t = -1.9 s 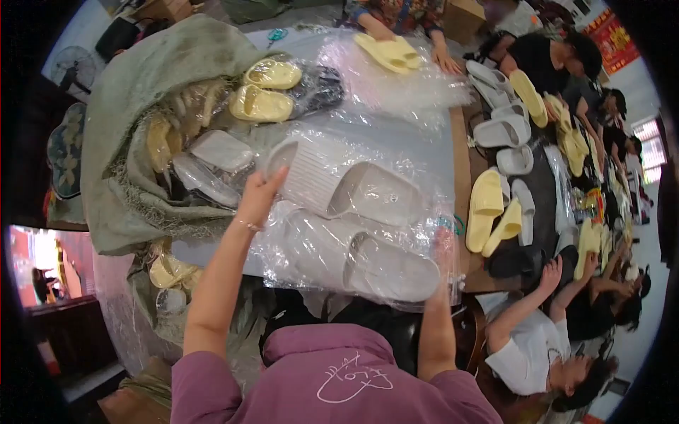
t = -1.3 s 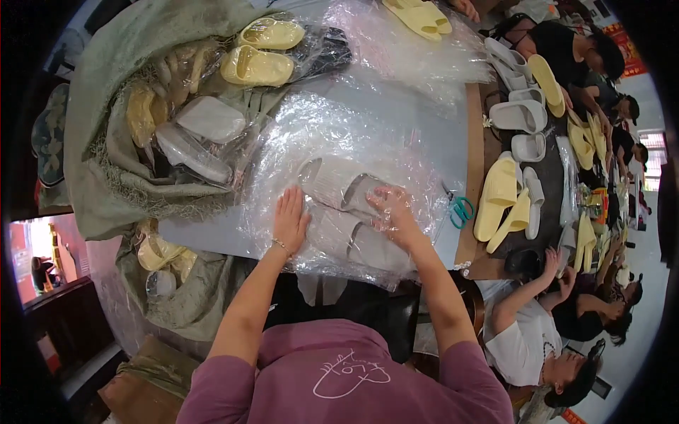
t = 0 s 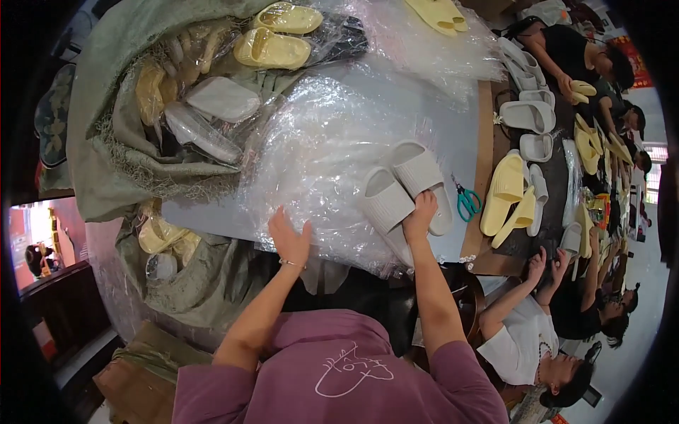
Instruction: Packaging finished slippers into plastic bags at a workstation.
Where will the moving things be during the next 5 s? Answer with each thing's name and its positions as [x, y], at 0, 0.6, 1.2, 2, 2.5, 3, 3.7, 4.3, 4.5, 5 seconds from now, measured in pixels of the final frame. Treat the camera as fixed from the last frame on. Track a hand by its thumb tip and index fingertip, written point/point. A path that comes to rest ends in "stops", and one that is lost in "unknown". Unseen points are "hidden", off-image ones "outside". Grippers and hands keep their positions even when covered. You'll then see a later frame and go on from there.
pair of gray slippers: [405, 199] [407, 191] [494, 200] [537, 198] stops
pair of gray slippers: [213, 117] [213, 117] [213, 117] [291, 109] [365, 152] [346, 182] [346, 189] [469, 248] [488, 240] [381, 195]
clear plastic bag: [324, 196] [331, 194] [363, 183] hidden hidden hidden hidden hidden hidden hidden
clear plastic bag: [213, 117] [213, 117] [213, 117] [298, 114] [364, 172] [345, 197] [347, 199] [342, 177] [357, 180] [344, 174]
left hand: [307, 223]/[281, 208] [280, 206]/[282, 189] [302, 168]/[295, 142] [173, 74]/[197, 65] [295, 274]/[293, 245] [337, 120]/[318, 110] [332, 131]/[317, 134] [264, 138]/[268, 147] [285, 170]/[277, 165] [301, 211]/[289, 185]
right hand: [412, 207]/[416, 197] [403, 200]/[410, 190] [489, 204]/[491, 197] [440, 174]/[446, 163] [434, 147]/[420, 140] [387, 210]/[388, 202] [382, 237]/[389, 224] [481, 253]/[482, 237] [499, 257]/[505, 234] [386, 204]/[393, 188]

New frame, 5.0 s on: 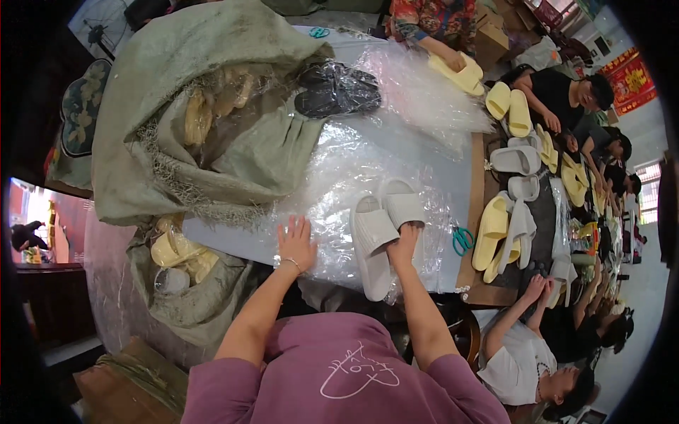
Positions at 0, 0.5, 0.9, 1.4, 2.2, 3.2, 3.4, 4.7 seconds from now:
pair of gray slippers: [386, 231] [391, 233] [362, 221] [520, 222] [543, 286] stops
pair of yellow slippers: [198, 117] [198, 117] [198, 117] [198, 117] [188, 120] [375, 205] [382, 211] [370, 216]
clear plastic bag: hidden hidden hidden [200, 116] [182, 125] [376, 214] [381, 227] [367, 217]
left hand: [316, 241]/[307, 217] [329, 164]/[327, 157] [318, 254]/[316, 224] [325, 242]/[332, 215] [183, 147]/[167, 144] [370, 276]/[368, 273] [347, 227]/[342, 212] [318, 177]/[313, 178]
right hand: [391, 239]/[397, 225] [397, 241]/[401, 232] [362, 234]/[363, 219] [527, 231]/[532, 225] [511, 248]/[514, 243] [452, 236]/[442, 232] [444, 256]/[440, 255] [372, 256]/[369, 261]

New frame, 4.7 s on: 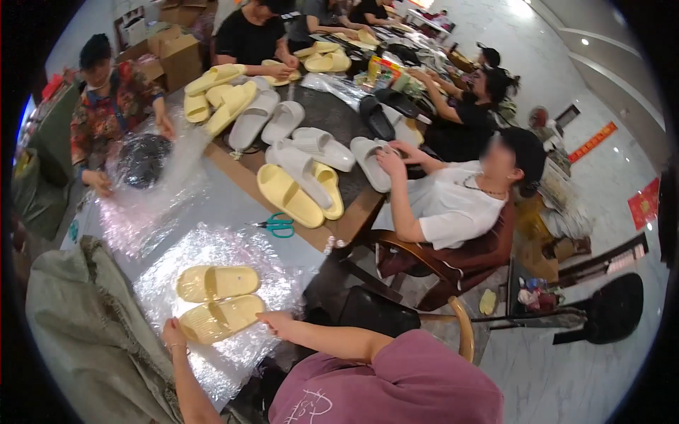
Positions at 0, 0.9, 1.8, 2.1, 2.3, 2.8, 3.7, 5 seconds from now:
pair of yellow slippers: [220, 301] [221, 317] [229, 305] [222, 308] [224, 313] [277, 247] [234, 306] [237, 307]
clear plastic bag: [220, 304] [225, 319] [236, 295] [229, 297] [231, 301] [234, 303] [216, 294] [216, 294]
left hand: [174, 322]/[174, 325] [190, 344]/[191, 346] [202, 331]/[205, 331] [199, 333]/[202, 334] [199, 332]/[203, 332] [196, 347]/[199, 347] [196, 329]/[178, 318] unknown
right hand: [256, 317]/[260, 320] [262, 309]/[269, 311] [261, 276]/[255, 270] [249, 288]/[240, 282] [235, 304]/[222, 302] [288, 243]/[274, 239] [242, 307]/[232, 304] [252, 281]/[253, 278]

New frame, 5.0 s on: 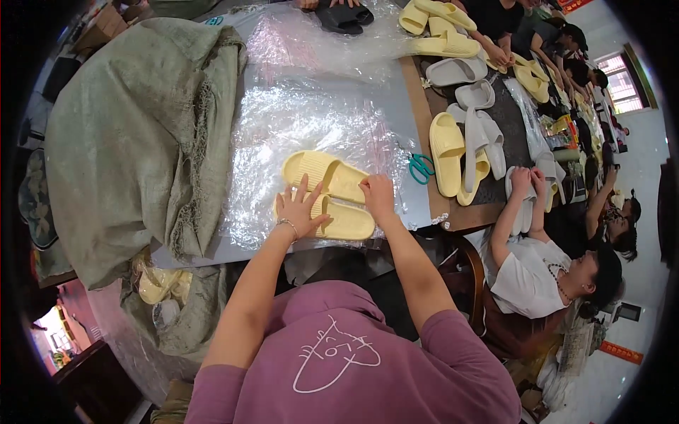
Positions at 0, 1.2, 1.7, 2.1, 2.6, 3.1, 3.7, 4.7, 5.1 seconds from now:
pair of yellow slippers: [327, 195] [329, 195] [457, 144] [505, 151] [520, 191] stops
large green woven sack: [143, 143] [143, 143] [143, 143] [143, 143] [133, 155] [126, 156] [120, 140] [125, 135] [144, 140]
clear plastic bag: hidden hidden hidden hidden hidden hidden hidden [152, 131] [241, 83]
right hand: [361, 186]/[363, 185] [364, 211]/[376, 196] [461, 156]/[468, 147] [514, 150]/[512, 149] [323, 155]/[323, 146] [124, 110]/[122, 101] [151, 62]/[162, 45] [144, 120]/[144, 110] [258, 90]/[238, 79]

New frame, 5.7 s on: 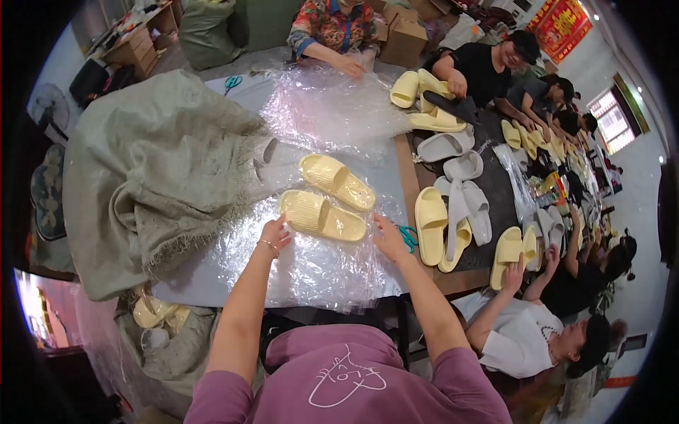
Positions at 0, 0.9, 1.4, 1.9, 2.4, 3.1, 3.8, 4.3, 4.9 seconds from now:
pair of yellow slippers: [329, 198] [321, 236] [321, 236] [431, 244] [312, 251] [328, 246] stops
clear plastic bag: [329, 207] [324, 242] [324, 247] [315, 252] [321, 247] stops
left hand: [282, 213]/[282, 219] [262, 247]/[259, 249] [266, 248]/[264, 251] [243, 258]/[240, 252] [284, 281]/[280, 245] [279, 237]/[279, 212] [329, 241]/[329, 219] [330, 240]/[330, 219] [323, 239]/[322, 216]
right hand: [373, 238]/[375, 216] [394, 239]/[389, 235] [322, 245]/[319, 229] [441, 250]/[443, 239] [314, 257]/[318, 251] [325, 256]/[329, 246] [357, 257]/[359, 256] [358, 257]/[360, 256] [396, 290]/[401, 289]

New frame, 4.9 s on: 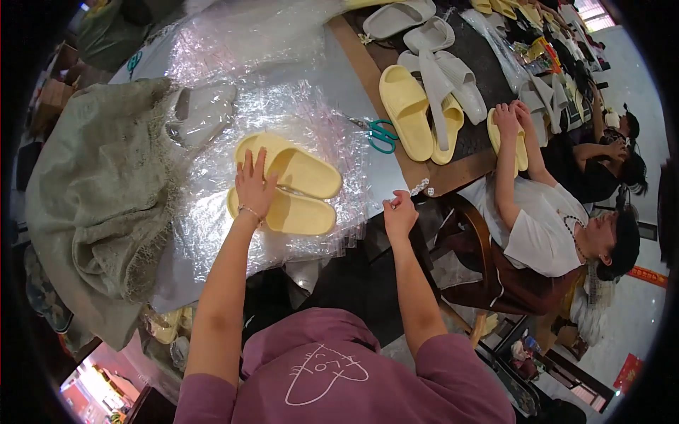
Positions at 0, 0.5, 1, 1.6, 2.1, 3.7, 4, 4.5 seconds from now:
pair of yellow slippers: [284, 184] [290, 188] [488, 100] [487, 152] stops
pair of gray slippers: [201, 114] [201, 114] [201, 114] [200, 114] [199, 110] [281, 212] [361, 179] [273, 226]
clear plastic bag: [201, 114] [201, 114] [201, 114] [200, 114] [202, 109] [281, 220] [291, 218] [266, 219]
left hand: [275, 175]/[263, 149] [249, 244]/[230, 224] [232, 217]/[216, 208] [239, 129]/[218, 106] [219, 127]/[210, 108] [238, 222]/[236, 224] [231, 224]/[234, 228] [247, 243]/[246, 245]
right hand: [386, 201]/[392, 198] [278, 196]/[275, 179] [498, 97]/[496, 94] [332, 193]/[325, 170] [291, 217]/[277, 188] [296, 219]/[287, 207] [375, 179]/[362, 168] [300, 227]/[294, 216]

